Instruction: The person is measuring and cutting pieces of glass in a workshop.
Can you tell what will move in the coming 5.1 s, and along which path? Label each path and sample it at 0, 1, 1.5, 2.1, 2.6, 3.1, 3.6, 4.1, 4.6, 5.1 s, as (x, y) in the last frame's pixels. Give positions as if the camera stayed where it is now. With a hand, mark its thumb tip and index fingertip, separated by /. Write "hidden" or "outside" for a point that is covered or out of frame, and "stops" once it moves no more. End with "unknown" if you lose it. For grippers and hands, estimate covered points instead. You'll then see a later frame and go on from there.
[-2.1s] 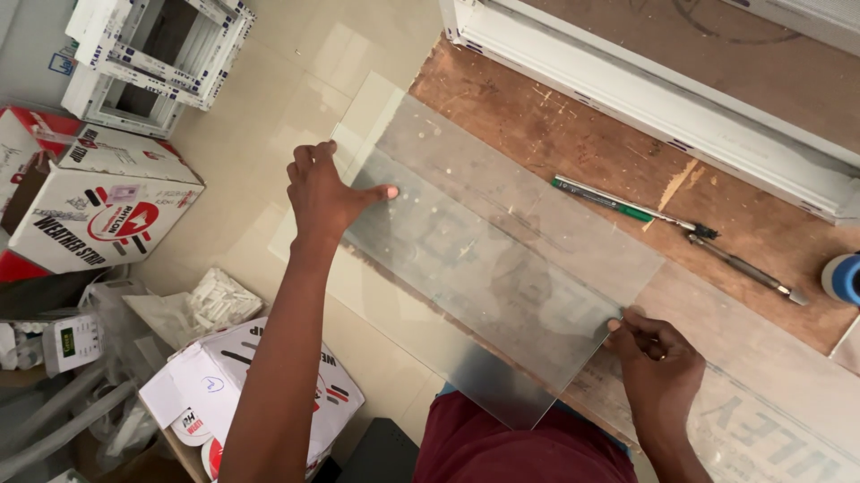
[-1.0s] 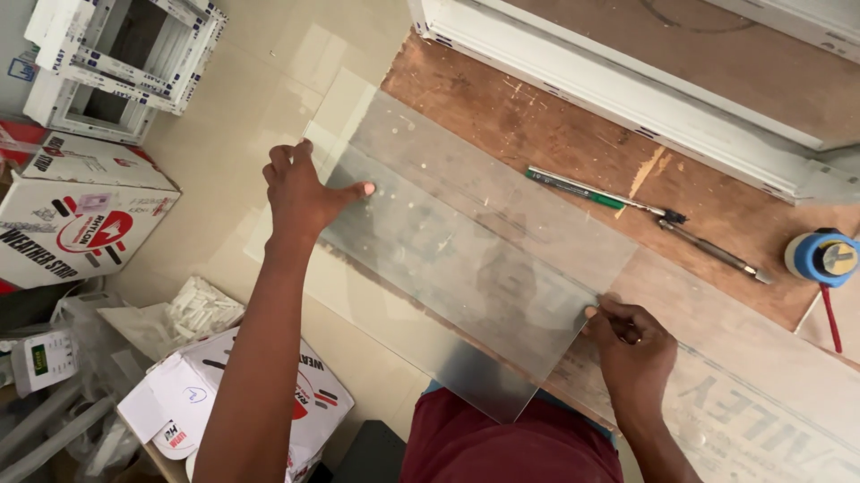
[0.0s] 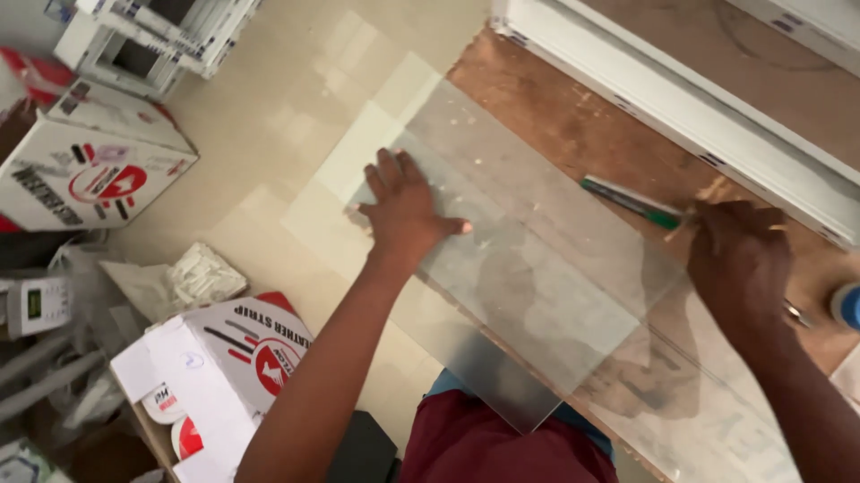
thin metal-handled brush with black tip: (654, 207) (441, 149) (406, 129) (505, 193) (664, 302) (732, 335) (745, 357) stops
metal pen-style glass cutter: (790, 311) (790, 311) (790, 311) (790, 311) (790, 311) (790, 311) (769, 250) (552, 190) (419, 149) (389, 128)
left hand: (471, 231)/(395, 155) (453, 227)/(380, 161) (450, 225)/(380, 160) (455, 223)/(383, 155) (456, 219)/(383, 141) (461, 221)/(386, 141) (462, 226)/(390, 149) (464, 233)/(393, 165) (426, 209)/(394, 179) (425, 212)/(400, 187)
right hand: (703, 227)/(695, 211) (431, 153)/(424, 137) (391, 132)/(377, 122) (496, 200)/(480, 189) (661, 319)/(637, 295) (729, 341)/(711, 316) (742, 249)/(752, 235) (545, 183)/(521, 181) (397, 156)/(394, 144) (369, 135)/(368, 126)

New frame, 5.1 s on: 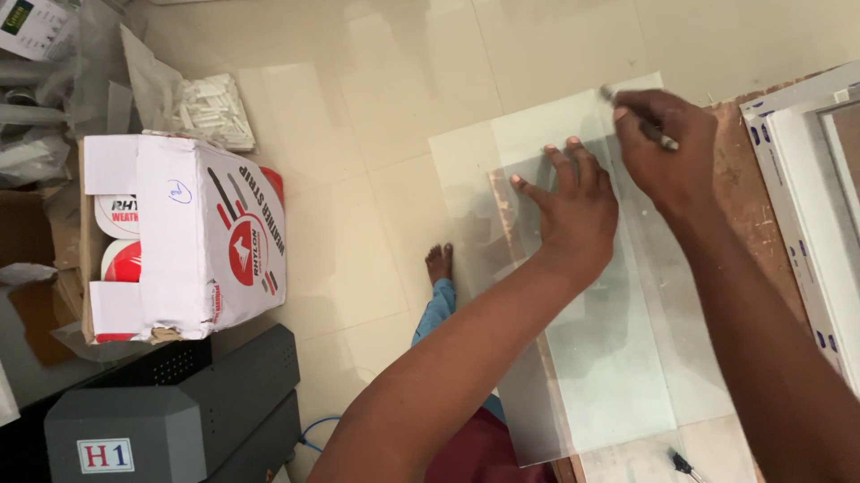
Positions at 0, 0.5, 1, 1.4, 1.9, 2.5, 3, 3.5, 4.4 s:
frosted rectangular glass pane: (555, 279) (555, 279) (538, 283) (540, 280) (536, 279) (536, 264) (539, 267) (536, 265) (551, 271)
metal pen-style glass cutter: (641, 119) (640, 215) (635, 208) (637, 203) (638, 204) (646, 195) stops
left hand: (585, 215)/(580, 175) (597, 238)/(599, 144) (504, 207)/(425, 179) (503, 200)/(468, 192) (505, 197)/(470, 189) (505, 189)/(469, 179) (510, 189)/(473, 179) (509, 191)/(472, 180) (615, 272)/(617, 156)
right hand: (622, 113)/(622, 100) (640, 213)/(648, 187) (653, 213)/(657, 191) (655, 212)/(658, 188) (657, 204)/(663, 186) (674, 205)/(686, 183) (676, 205)/(685, 185) (675, 207)/(684, 186) (666, 202)/(672, 179)

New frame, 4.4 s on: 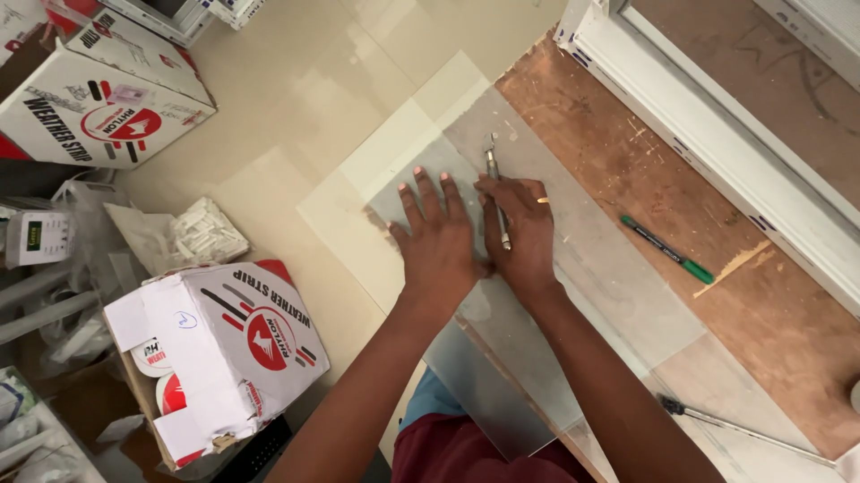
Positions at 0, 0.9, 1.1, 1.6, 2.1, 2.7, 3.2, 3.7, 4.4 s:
metal pen-style glass cutter: (497, 193) (431, 162) (413, 166) (401, 150) (401, 152) (433, 205) (529, 293) (643, 393) (739, 458)
left hand: (495, 274)/(441, 177) (466, 253)/(434, 184) (461, 243)/(439, 189) (462, 251)/(439, 196) (463, 255)/(439, 197) (461, 247)/(438, 193) (461, 242)/(437, 177) (483, 274)/(440, 168) (493, 273)/(448, 162)
right hand: (490, 201)/(479, 182) (428, 148)/(428, 135) (416, 155)/(417, 141) (405, 143)/(410, 131) (407, 144)/(411, 134) (436, 196)/(437, 181) (526, 281)/(521, 258) (633, 384)/(619, 350) (707, 438)/(700, 407)

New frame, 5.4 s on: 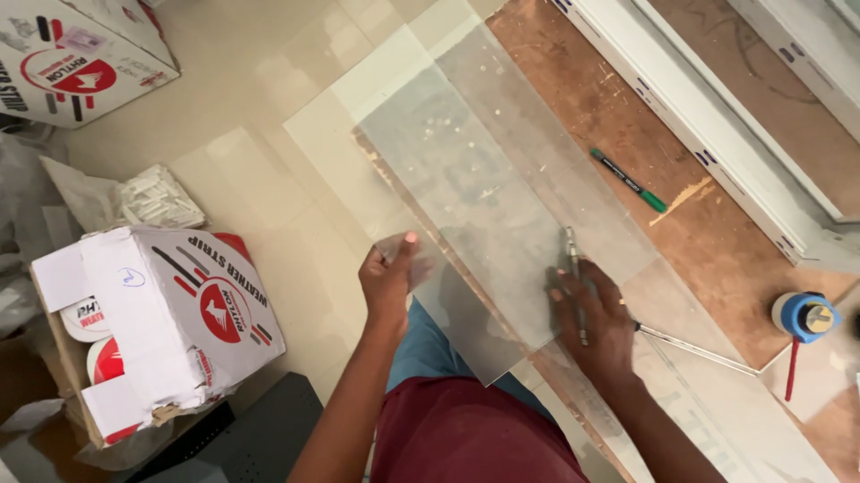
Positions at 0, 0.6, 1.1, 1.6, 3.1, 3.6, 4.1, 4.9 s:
frosted rectangular glass pane: (446, 208) (437, 208) (374, 236) (349, 243) (390, 243) (388, 242) (393, 241) (638, 254)
metal pen-style glass cutter: (576, 286) (703, 309) (685, 296) stops
left hand: (410, 237)/(407, 238) (395, 224)/(404, 227) (337, 257)/(350, 258) (304, 275)/(321, 275) (345, 265)/(361, 269) (358, 264)/(362, 268) (367, 265)/(367, 267) (554, 322)/(556, 312)
right hand: (557, 299)/(560, 276) (672, 319)/(690, 294) (617, 284)/(650, 253) (507, 241)/(525, 191) (551, 321)/(561, 312) (552, 325)/(559, 317) (553, 329)/(561, 323) (738, 243)/(734, 288)

